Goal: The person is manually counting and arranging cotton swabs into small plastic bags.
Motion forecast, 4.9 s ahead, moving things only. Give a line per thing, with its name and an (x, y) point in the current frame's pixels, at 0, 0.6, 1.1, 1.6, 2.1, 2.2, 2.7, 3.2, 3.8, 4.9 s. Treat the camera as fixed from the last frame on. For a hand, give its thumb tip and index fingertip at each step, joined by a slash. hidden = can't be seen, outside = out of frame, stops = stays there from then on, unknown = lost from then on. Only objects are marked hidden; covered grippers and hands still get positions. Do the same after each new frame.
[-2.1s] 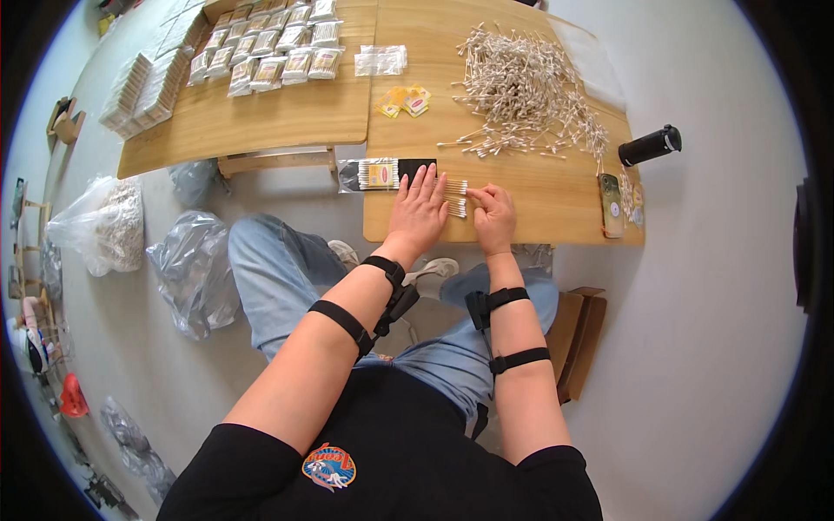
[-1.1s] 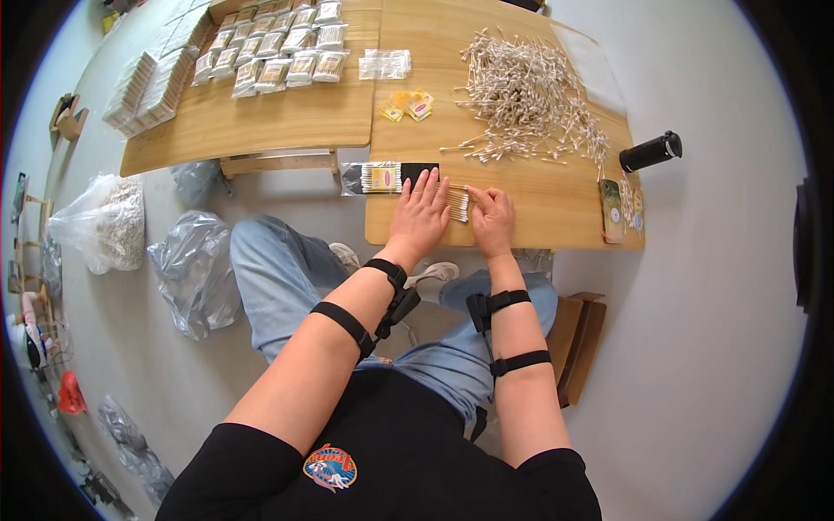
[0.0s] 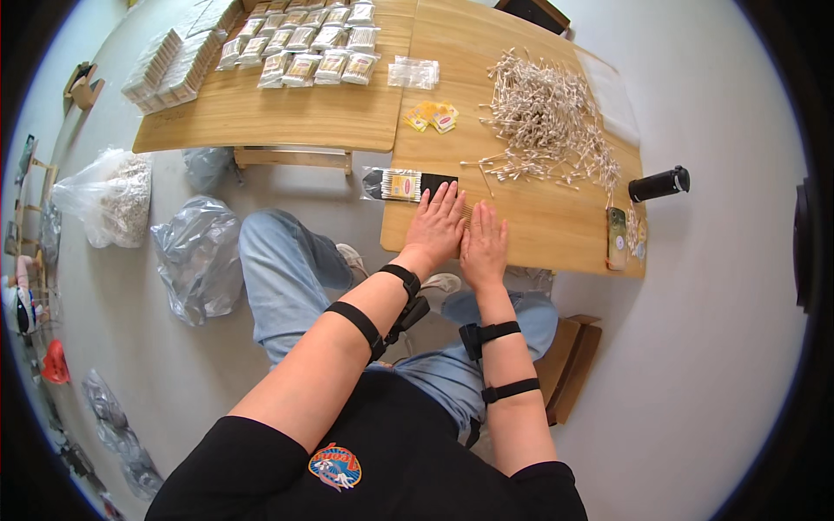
row of cotton swabs: (467, 216) (451, 203) (444, 193) (428, 187) (431, 190) (430, 190) (422, 190) hidden hidden hidden
right hand: (466, 231)/(479, 205) (458, 219)/(472, 190) (452, 209)/(460, 179) (426, 201)/(434, 171) (435, 208)/(456, 171) (430, 208)/(452, 171) (409, 212)/(434, 172) (402, 208)/(429, 171) (488, 188)/(487, 177) (492, 210)/(495, 196)

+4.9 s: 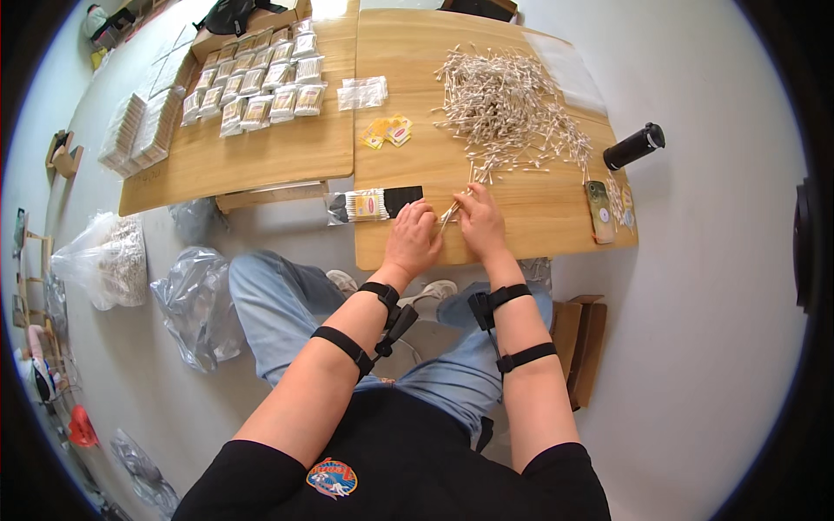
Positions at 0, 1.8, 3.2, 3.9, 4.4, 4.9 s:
left hand: (441, 231)/(435, 218) (371, 155)/(366, 156) (430, 221)/(425, 215) (425, 209)/(423, 206) (431, 221)/(428, 213) (435, 224)/(433, 214)
right hand: (462, 211)/(461, 196) (481, 202)/(480, 201) (478, 204)/(478, 204) (477, 204)/(478, 205) (479, 203)/(480, 203) (466, 216)/(468, 213)

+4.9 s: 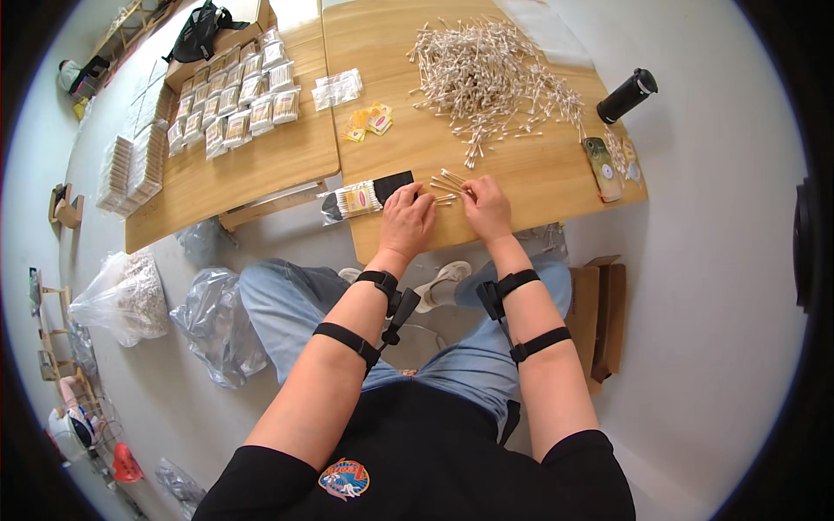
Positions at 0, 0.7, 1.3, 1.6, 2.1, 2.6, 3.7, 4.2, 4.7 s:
right hand: (464, 194)/(465, 190) (467, 187)/(470, 174) (462, 181)/(462, 178) (453, 180)/(454, 173) (482, 170)/(487, 167) (500, 169)/(511, 157) (450, 181)/(452, 179) (486, 172)/(491, 168) (477, 177)/(482, 175)

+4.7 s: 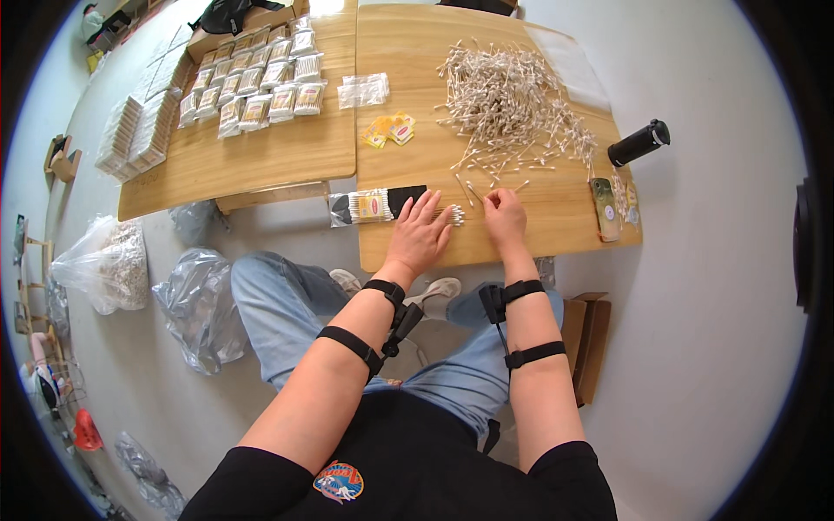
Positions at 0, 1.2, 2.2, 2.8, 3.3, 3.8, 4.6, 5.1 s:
left hand: (448, 228)/(449, 208) (445, 223)/(441, 202) (422, 199)/(414, 179) (421, 190)/(422, 175) (439, 221)/(432, 193) unknown
right hand: (485, 200)/(490, 199) (461, 193)/(464, 190) (474, 188)/(468, 180) (462, 189)/(450, 180) (485, 205)/(474, 211) (473, 214)/(465, 224) stops

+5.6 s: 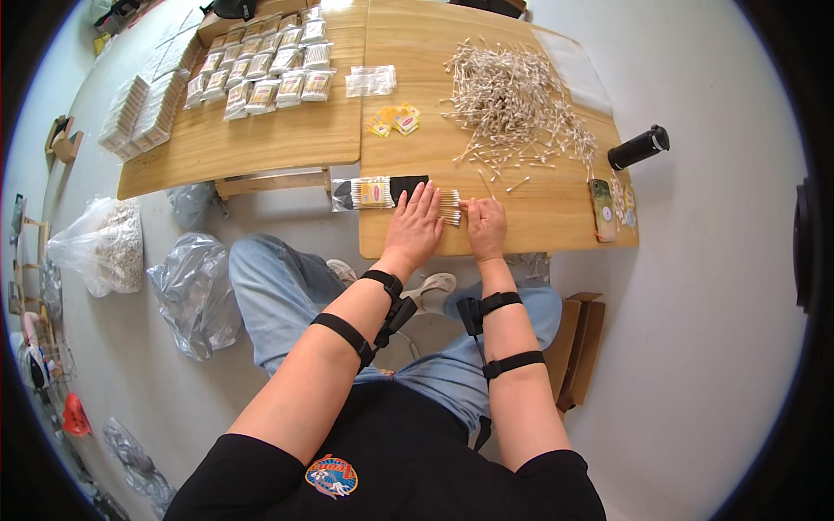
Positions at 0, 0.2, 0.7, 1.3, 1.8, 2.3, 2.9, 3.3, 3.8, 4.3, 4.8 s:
row of cotton swabs: (448, 207) (448, 206) (450, 207) (447, 208) (447, 209) (446, 207) (437, 207) (426, 201) (407, 194) (394, 195) (397, 191)
right hand: (471, 201)/(464, 206) (471, 200)/(463, 203) (470, 200)/(463, 200) (464, 199)/(460, 198) (463, 209)/(466, 190) (445, 222)/(453, 194) (443, 220)/(453, 191) (437, 213)/(445, 184) (423, 204)/(427, 174) (404, 205)/(408, 174) (399, 204)/(412, 169)

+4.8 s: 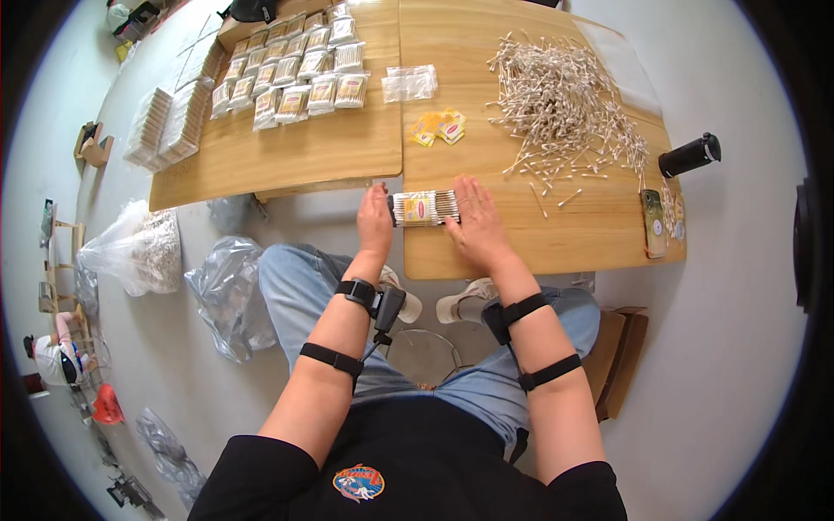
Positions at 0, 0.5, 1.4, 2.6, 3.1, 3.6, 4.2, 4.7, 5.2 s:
left hand: (378, 188)/(384, 189) (390, 187)/(393, 208) (365, 186)/(363, 185) (510, 235)/(511, 211) (513, 239)/(516, 210) (496, 239)/(499, 213) stops
right hand: (446, 219)/(459, 180) (439, 230)/(455, 186) (524, 203)/(544, 175) (543, 198)/(540, 175) (530, 219)/(533, 204) (520, 222)/(523, 223) (530, 231)/(534, 227) (516, 210)/(522, 208) (521, 224)/(523, 218)

